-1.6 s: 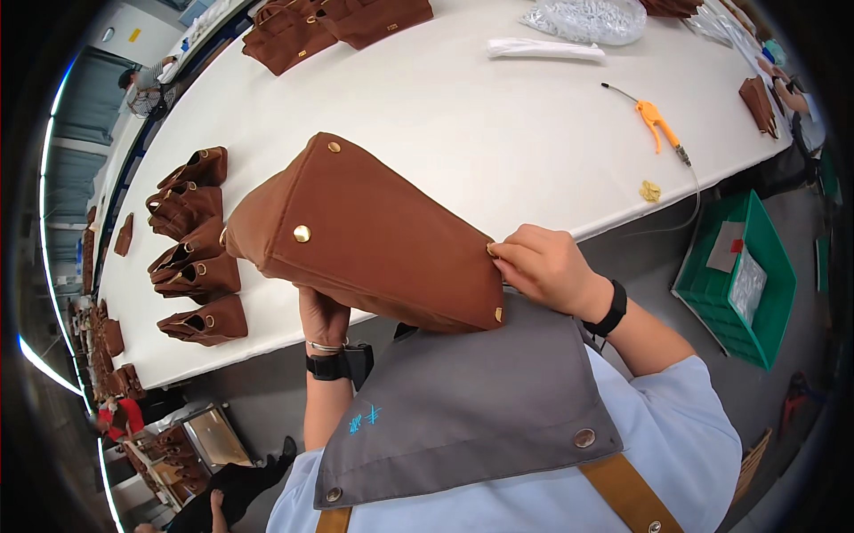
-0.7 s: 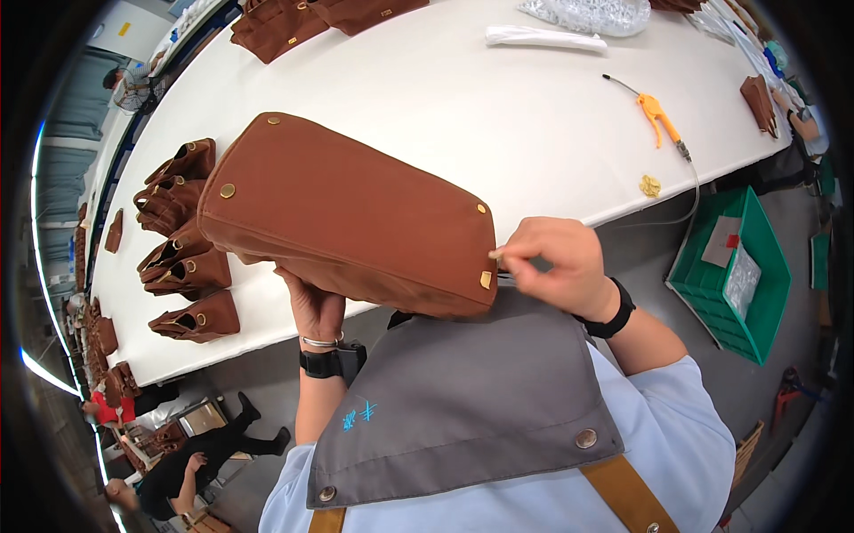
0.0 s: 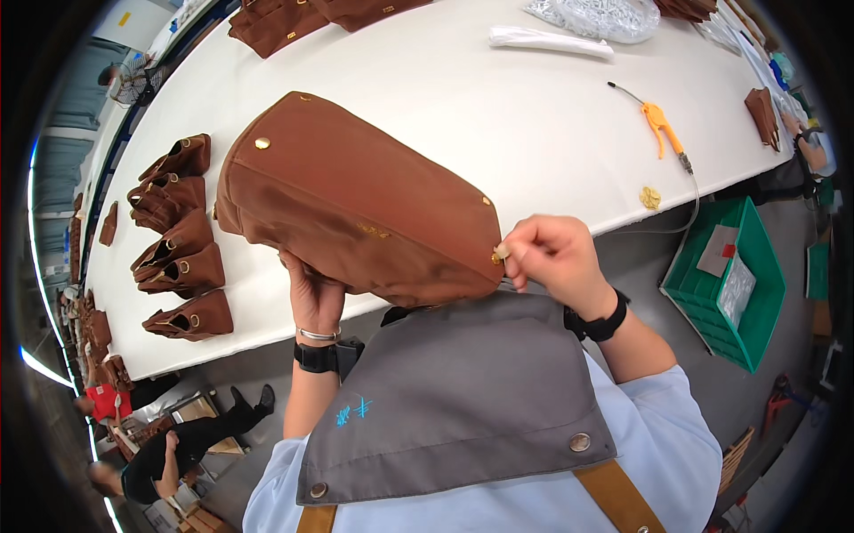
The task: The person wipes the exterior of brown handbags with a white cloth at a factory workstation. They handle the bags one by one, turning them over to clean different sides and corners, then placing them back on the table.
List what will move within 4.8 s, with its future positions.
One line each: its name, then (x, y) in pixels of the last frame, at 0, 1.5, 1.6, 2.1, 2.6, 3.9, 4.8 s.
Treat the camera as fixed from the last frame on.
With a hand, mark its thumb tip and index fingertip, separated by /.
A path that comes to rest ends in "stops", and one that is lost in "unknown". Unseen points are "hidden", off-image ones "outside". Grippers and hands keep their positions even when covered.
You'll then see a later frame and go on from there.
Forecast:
brown leather handbag: (358, 207) (363, 23) stops
brown leather handbag: (191, 317) (158, 327) (171, 333) (183, 335) (327, 276) (383, 261) (374, 237)
left hand: (277, 254)/(304, 227) (161, 300)/(146, 298) (151, 321)/(135, 311) (167, 310)/(170, 313) (307, 274)/(306, 273) (288, 225)/(271, 203) (391, 235)/(361, 205)
right hand: (509, 249)/(506, 254) (597, 150)/(609, 141) (567, 150)/(574, 134) (523, 198)/(526, 176) (403, 218)/(352, 178) (426, 282)/(416, 273) (495, 126)/(487, 136)

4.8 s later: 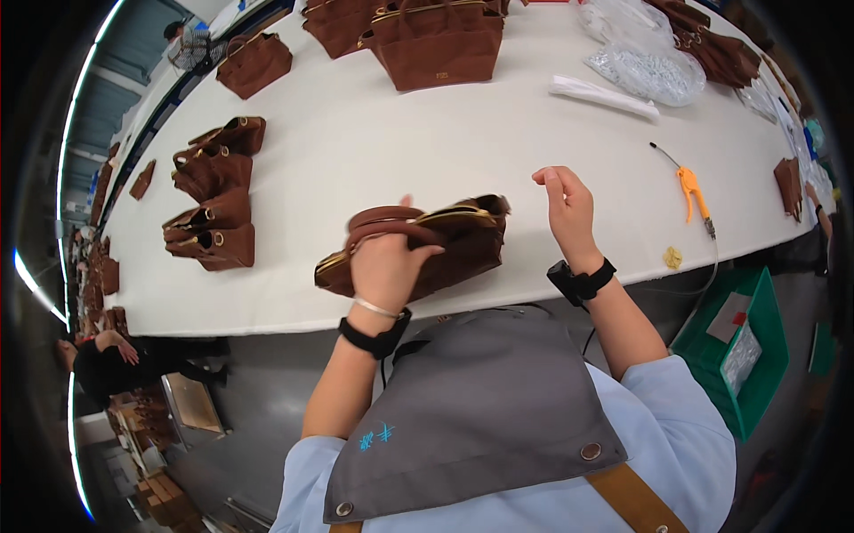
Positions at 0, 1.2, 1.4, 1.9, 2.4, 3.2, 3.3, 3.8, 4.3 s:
brown leather handbag: (420, 251) (379, 214) (386, 219) (395, 222) (392, 219) (378, 228) stops
left hand: (438, 252)/(414, 218) (307, 256)/(319, 222) (310, 260)/(322, 224) (318, 262)/(330, 226) (318, 259)/(332, 226) (297, 262)/(326, 237) stops
right hand: (549, 171)/(540, 178) (457, 223)/(449, 208) (542, 144)/(557, 132) (480, 173)/(471, 142) (530, 137)/(535, 109) (521, 257)/(521, 248) (519, 260)/(520, 253) (527, 264)/(516, 252) (512, 266)/(510, 259)

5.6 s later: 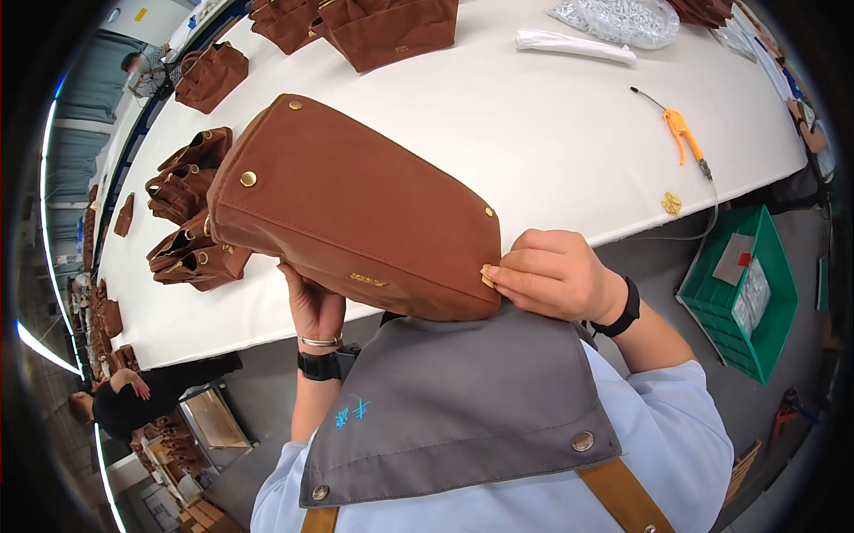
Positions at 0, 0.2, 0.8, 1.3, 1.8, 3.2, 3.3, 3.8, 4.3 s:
brown leather handbag: (355, 211) (358, 210) (369, 199) (389, 162) (424, 87) (400, 54) stops
brown leather handbag: (200, 268) (200, 268) (200, 268) (200, 268) (200, 268) (216, 262) (211, 269) (245, 234) (346, 240)
brown leather handbag: (180, 244) (180, 244) (180, 244) (180, 244) (180, 244) (199, 230) (194, 235) (186, 194) (283, 187)
left hand: (276, 267)/(298, 237) (279, 267)/(298, 237) (287, 256)/(310, 229) (302, 198)/(328, 179) (382, 79)/(378, 77) (164, 240)/(166, 266) (158, 251)/(160, 270) (194, 218)/(184, 190) (309, 226)/(287, 172)
right hand: (504, 278)/(497, 271) (514, 284)/(497, 267) (526, 242)/(517, 245) (560, 215)/(555, 202) (676, 194)/(676, 195) (646, 179)/(645, 168) (644, 182)/(643, 172) (598, 164)/(592, 155) (374, 236)/(354, 192)

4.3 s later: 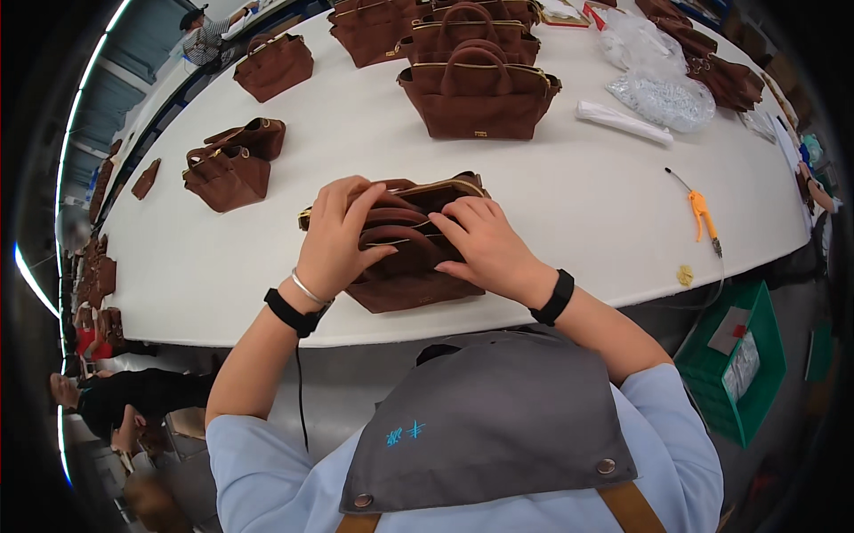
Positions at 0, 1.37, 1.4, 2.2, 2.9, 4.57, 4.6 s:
brown leather handbag: (407, 264) (309, 331) (310, 333) (452, 239) (436, 223) (437, 303) (438, 303)
left hand: (383, 242)/(384, 186) (285, 406)/(265, 362) (280, 406)/(256, 363) (357, 274)/(369, 215) (362, 259)/(367, 238) (362, 323)/(362, 308) (361, 323)/(362, 308)
right hand: (443, 266)/(438, 221) (443, 310)/(405, 231) (440, 338)/(386, 253) (559, 253)/(574, 142) (585, 290)/(599, 260) (562, 262)/(565, 240) (561, 264)/(564, 239)

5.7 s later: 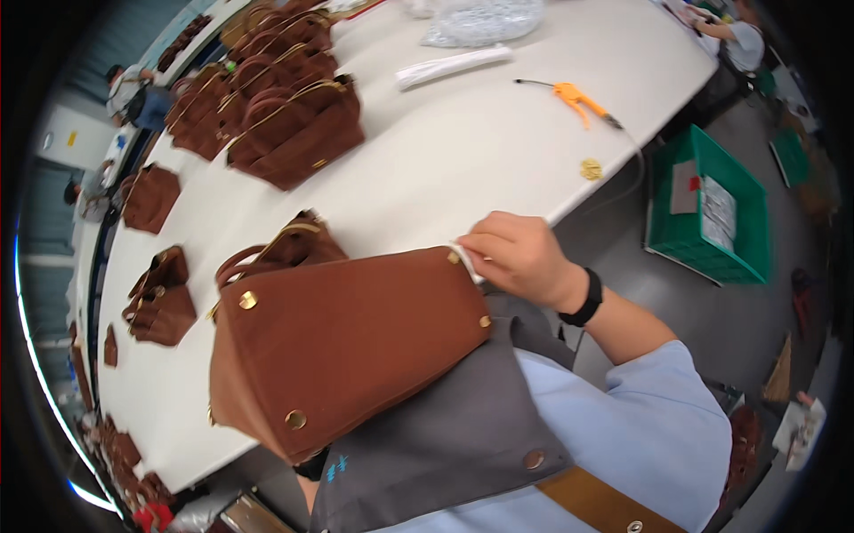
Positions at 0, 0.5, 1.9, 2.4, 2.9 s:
brown leather handbag: (344, 346) (328, 351) (380, 337) (320, 331) (320, 319)
left hand: (275, 384)/(274, 366) (273, 373)/(272, 358) (320, 394)/(308, 371) (294, 388)/(293, 368) (278, 398)/(268, 383)
right hand: (469, 254)/(469, 246) (495, 284)/(492, 283) (506, 303)/(491, 288) (508, 208)/(511, 222) (587, 148)/(588, 149)

